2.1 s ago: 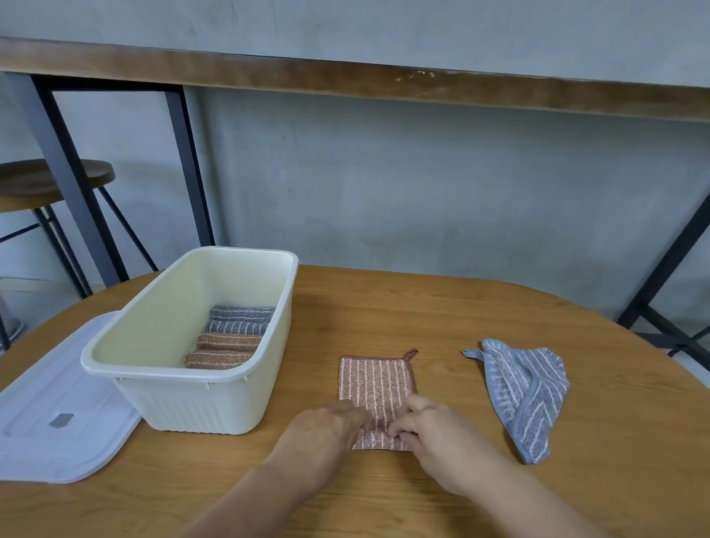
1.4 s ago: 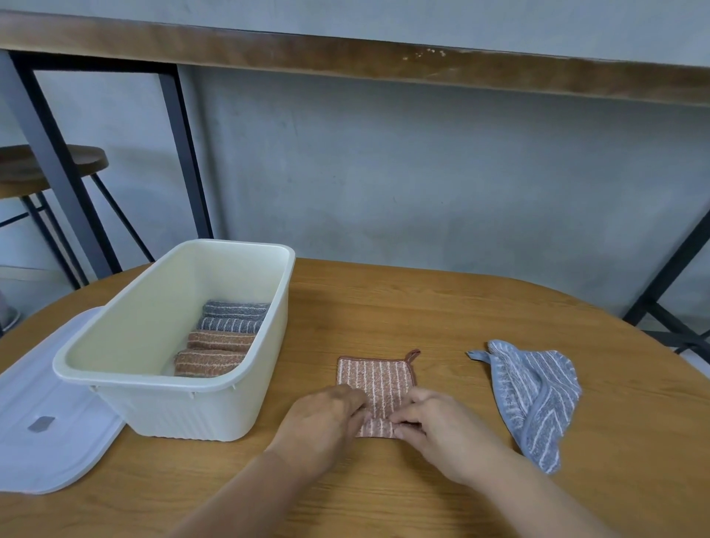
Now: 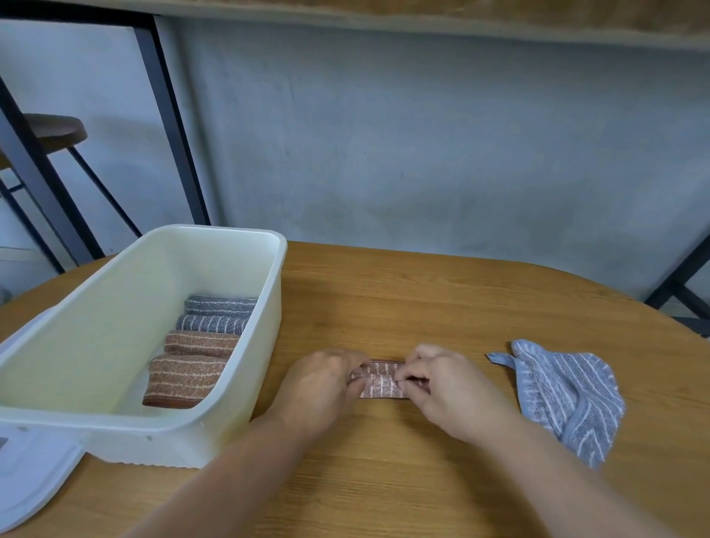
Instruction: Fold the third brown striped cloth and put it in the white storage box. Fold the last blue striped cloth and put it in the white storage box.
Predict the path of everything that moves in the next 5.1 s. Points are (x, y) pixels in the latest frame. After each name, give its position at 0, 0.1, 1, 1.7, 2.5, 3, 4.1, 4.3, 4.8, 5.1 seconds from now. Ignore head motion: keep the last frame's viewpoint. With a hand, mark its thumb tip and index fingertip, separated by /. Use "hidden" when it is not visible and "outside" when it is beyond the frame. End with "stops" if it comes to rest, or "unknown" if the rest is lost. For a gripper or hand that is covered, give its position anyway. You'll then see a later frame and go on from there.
brown striped cloth: (383, 379) (386, 376) (404, 330) (173, 393) (159, 390) stops
blue striped cloth: (568, 397) (568, 397) (568, 397) (568, 397) (568, 397) (576, 423) (476, 374) (464, 276) (439, 477) (440, 442)
left hand: (371, 370)/(374, 360) (369, 363)/(364, 363) (346, 337)/(365, 312) (129, 378)/(145, 366) (247, 270)/(212, 281) (568, 469)/(547, 471) (399, 232)/(395, 236) (384, 171)/(386, 176) outside (353, 395)/(357, 413)
right hand: (396, 379)/(386, 371) (395, 384)/(388, 361) (425, 337)/(412, 336) (203, 394)/(215, 364) (301, 271)/(325, 288) (618, 443)/(562, 411) (584, 351)/(602, 360) (609, 259)/(620, 272) outside (528, 438)/(549, 465)

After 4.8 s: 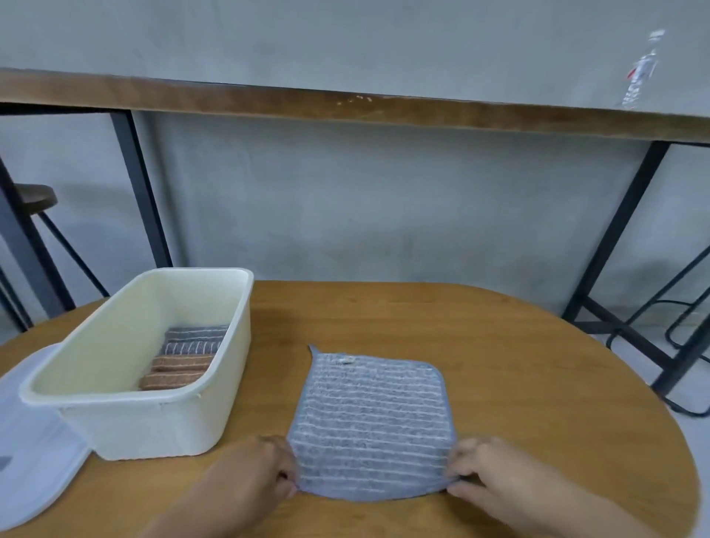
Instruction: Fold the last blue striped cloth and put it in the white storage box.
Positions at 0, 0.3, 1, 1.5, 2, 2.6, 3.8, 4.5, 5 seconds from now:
blue striped cloth: (373, 426) (375, 407) (377, 396) (391, 347) (381, 336) (350, 419) (348, 419) (348, 407) (348, 402)
left hand: (297, 484)/(298, 487) (310, 382)/(313, 395) (333, 354)/(326, 338) (375, 319)/(385, 316) (364, 254)/(366, 255) (333, 479)/(329, 489) (333, 451)/(341, 453) (334, 432)/(345, 436) (344, 444)/(349, 432)
right hand: (443, 483)/(448, 483) (436, 396)/(451, 412) (424, 376)/(427, 371) (401, 321)/(396, 301) (416, 267)/(414, 267) (374, 479)/(370, 468) (366, 466)/(371, 470) (364, 441)/(354, 440) (358, 440)/(349, 430)

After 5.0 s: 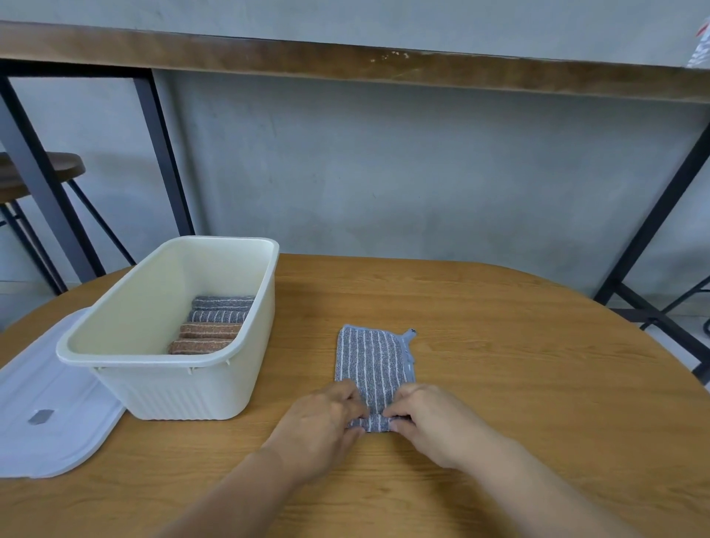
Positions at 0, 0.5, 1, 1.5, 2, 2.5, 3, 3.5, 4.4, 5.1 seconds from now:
blue striped cloth: (375, 377) (373, 369) (373, 366) (373, 361) (372, 354) (372, 347) (372, 340) (372, 330) (385, 310) (173, 350)
left hand: (371, 418)/(376, 407) (363, 386)/(364, 391) (366, 381)/(370, 383) (371, 381)/(372, 368) (372, 369)/(370, 353) (365, 343)/(359, 352) (361, 328)/(361, 333) (359, 320)/(362, 315) (346, 311)/(356, 295) (138, 352)/(163, 334)
right hand: (385, 415)/(375, 404) (384, 401)/(372, 391) (385, 385)/(376, 387) (385, 380)/(380, 380) (383, 368)/(372, 358) (382, 362)/(375, 345) (381, 349)/(375, 337) (383, 323)/(379, 322) (403, 314)/(393, 303) (209, 346)/(213, 336)

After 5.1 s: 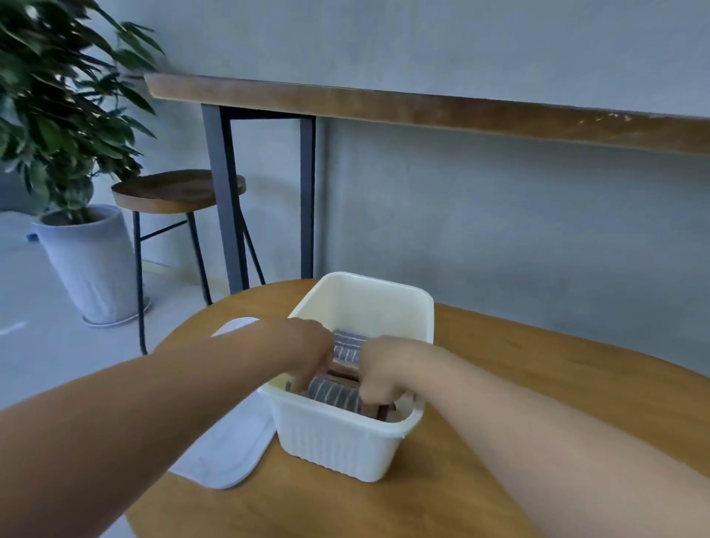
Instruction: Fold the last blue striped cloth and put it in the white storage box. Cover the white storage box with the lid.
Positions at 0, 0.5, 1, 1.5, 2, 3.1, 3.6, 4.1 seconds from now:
blue striped cloth: (336, 395) (334, 408) (331, 421) (329, 434) (329, 434) (329, 434) hidden hidden
white plastic box lid: (227, 427) (227, 427) (227, 427) (227, 427) (227, 427) (234, 260) (343, 310) (363, 331)
left hand: (302, 387)/(319, 370) (308, 397)/(310, 391) (265, 268)/(263, 286) (245, 317)/(247, 327) (181, 357)/(194, 362) (143, 335)/(146, 333) (295, 381)/(262, 378) (333, 406)/(286, 406)
right hand: (369, 401)/(381, 394) (360, 417)/(366, 412) (346, 333)/(374, 344) (346, 298)/(366, 309) (246, 262)/(267, 272) (283, 218)/(285, 221) (380, 267)/(370, 257) (400, 281)/(381, 268)

